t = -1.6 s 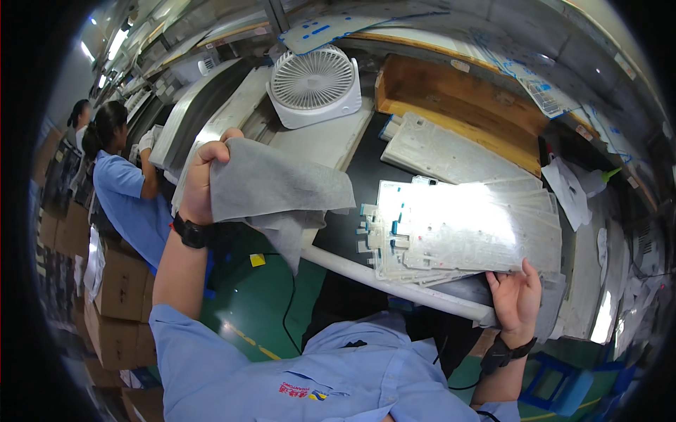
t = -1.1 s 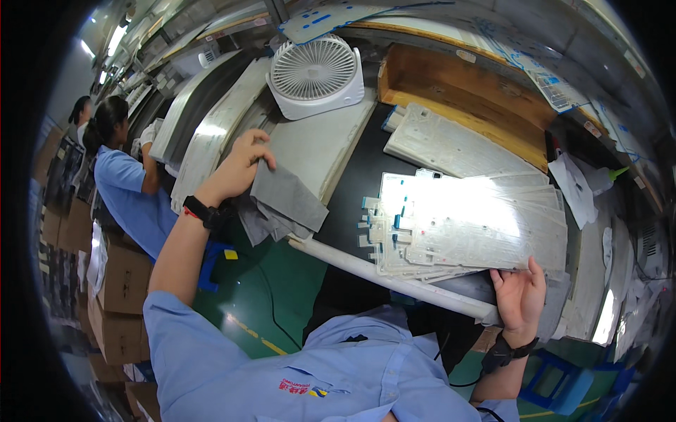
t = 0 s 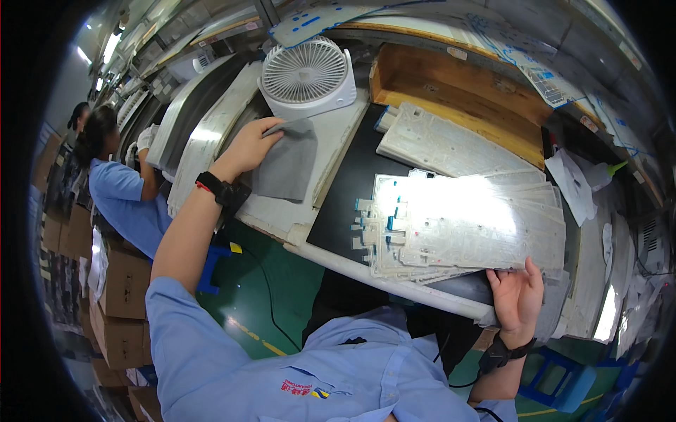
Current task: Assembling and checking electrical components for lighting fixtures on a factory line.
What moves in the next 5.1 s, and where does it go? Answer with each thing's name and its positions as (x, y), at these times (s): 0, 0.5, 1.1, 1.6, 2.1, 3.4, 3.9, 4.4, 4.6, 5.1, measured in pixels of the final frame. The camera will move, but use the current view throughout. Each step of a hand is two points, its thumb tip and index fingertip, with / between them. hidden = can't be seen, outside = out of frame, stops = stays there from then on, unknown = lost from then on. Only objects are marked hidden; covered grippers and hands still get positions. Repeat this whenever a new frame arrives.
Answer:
grey cloth: (285, 161) (308, 149) (302, 214) (275, 192) stops
stack of translucent circuit sheets with blue tabs: (468, 224) (468, 224) (472, 226) (472, 227) (498, 183) (458, 181) (456, 175) (465, 176) (469, 178) (463, 196)
left hand: (281, 137)/(285, 131) (314, 166)/(305, 148) (286, 186)/(289, 183) (346, 218)/(355, 197) (354, 237)/(404, 187) (364, 164)/(359, 140) (364, 153)/(346, 120) (378, 150)/(360, 115) (363, 133)/(355, 118) (348, 113)/(352, 123)
right hand: (530, 257)/(515, 241) (531, 260)/(516, 243) (531, 260)/(518, 243) (525, 247)/(518, 235) (568, 264)/(564, 237) (547, 241)/(564, 213) (548, 236)/(579, 214) (549, 222)/(569, 209) (556, 219)/(572, 210) (571, 226)/(572, 232)

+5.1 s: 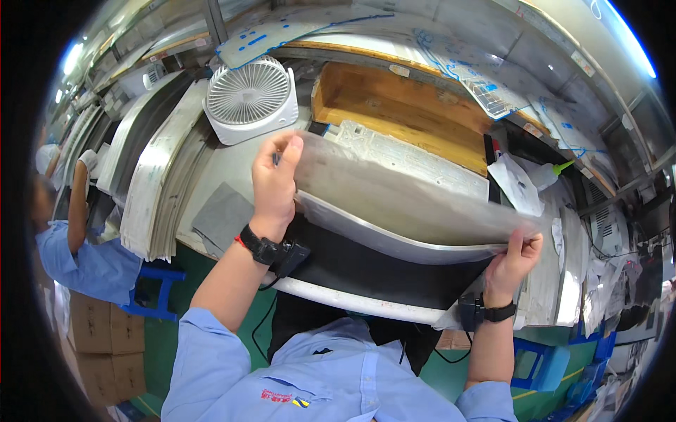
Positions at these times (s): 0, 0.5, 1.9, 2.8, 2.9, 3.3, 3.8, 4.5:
stack of translucent circuit sheets with blue tabs: (407, 211) (410, 230) (408, 216) (411, 212) (409, 210) (416, 226) (382, 220) (453, 121)
left hand: (292, 136)/(295, 145) (312, 143)/(309, 148) (335, 190)/(327, 169) (338, 207)/(343, 167) (339, 202)/(344, 165) (333, 208)/(339, 190) (323, 204)/(332, 175) (409, 166)/(399, 115)
right hand: (518, 228)/(520, 233) (531, 215)/(522, 223) (503, 226)/(517, 218) (478, 241)/(505, 206) (481, 237)/(503, 210) (484, 248)/(514, 201) (409, 238)/(412, 219) (417, 187)/(438, 148)

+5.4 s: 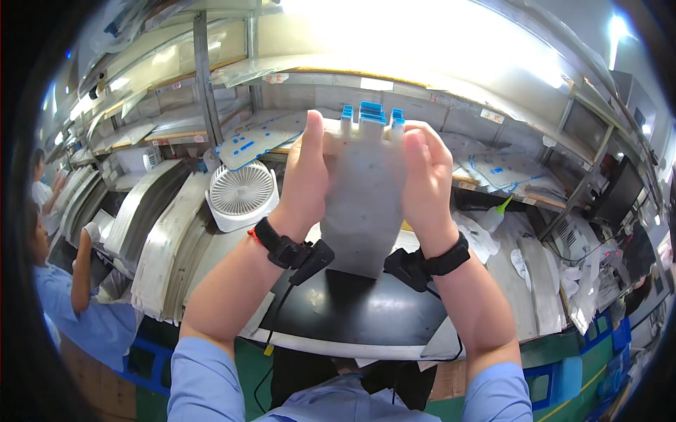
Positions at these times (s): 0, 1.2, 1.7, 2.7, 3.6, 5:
stack of translucent circuit sheets with blue tabs: (362, 190) (367, 207) (370, 216) (371, 211) (363, 212) (381, 273)
left hand: (321, 119)/(351, 132) (365, 129)/(369, 133) (363, 127)/(366, 133) (260, 104)/(270, 109) (370, 132)/(355, 91) (313, 260)/(308, 243)
right hand: (397, 133)/(394, 138) (395, 138)/(395, 139) (404, 137)/(403, 143) (506, 137)/(502, 137) (437, 120)/(402, 104) (450, 286)/(462, 246)

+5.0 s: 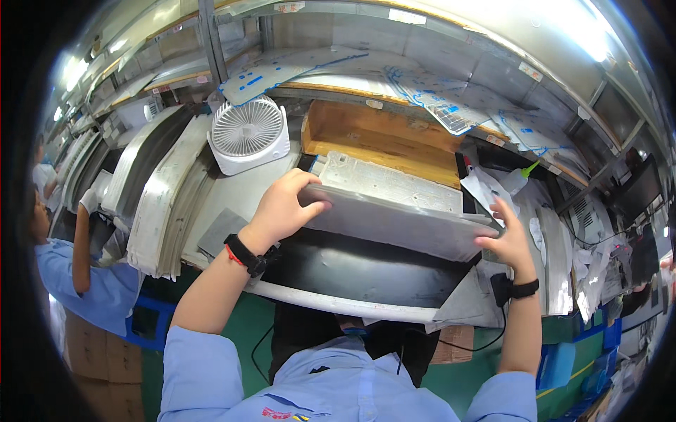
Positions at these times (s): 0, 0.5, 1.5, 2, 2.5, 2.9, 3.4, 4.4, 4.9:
stack of translucent circuit sheets with blue tabs: (396, 224) (394, 231) (371, 174) (392, 153) (381, 175) (380, 168) (392, 141) (391, 177) (354, 154)
left hand: (322, 205)/(317, 186) (326, 215)/(325, 196) (262, 153)/(274, 134) (372, 79)/(374, 84) (394, 64)/(389, 68) (362, 46)/(358, 58) (238, 34)/(248, 45) (335, 65)/(349, 72) (257, 86)/(274, 82)
right hand: (467, 245)/(484, 203) (463, 235)/(482, 211) (391, 186)/(402, 165) (413, 132)/(440, 100) (434, 64)/(426, 78) (469, 63)/(462, 78) (626, 128)/(616, 130) (369, 89)/(374, 52) (393, 200)/(404, 163)

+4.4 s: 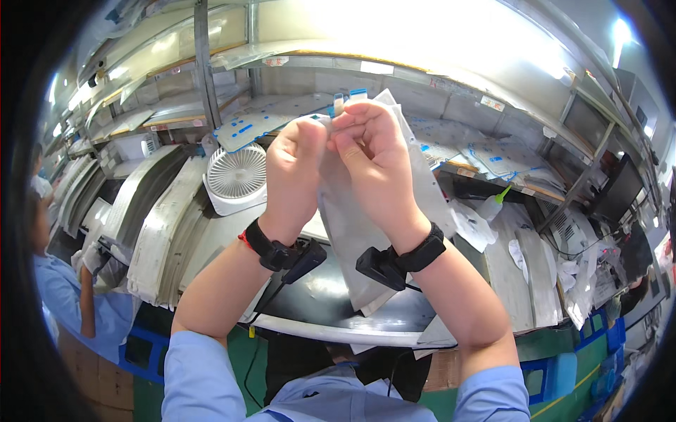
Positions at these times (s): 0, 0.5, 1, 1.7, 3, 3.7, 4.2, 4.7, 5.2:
stack of translucent circuit sheets with blue tabs: (364, 216) (336, 198) (357, 260) (380, 256) (371, 256) (370, 256) (362, 262) (373, 231) (369, 233)
left hand: (315, 125)/(328, 129) (252, 138)/(266, 135) (318, 257)/(320, 227) (325, 247)/(321, 208) (305, 254)/(308, 239) (308, 260)/(312, 241) (295, 255)/(299, 243) (306, 212)/(301, 203) (288, 231)/(286, 228)
right hand: (344, 143)/(347, 111) (371, 237)/(380, 204) (404, 256)/(397, 244) (445, 258)/(457, 225) (437, 260)/(457, 241) (435, 253)/(454, 234) (439, 254)/(444, 230) (431, 222)/(435, 211) (416, 229)/(422, 217)

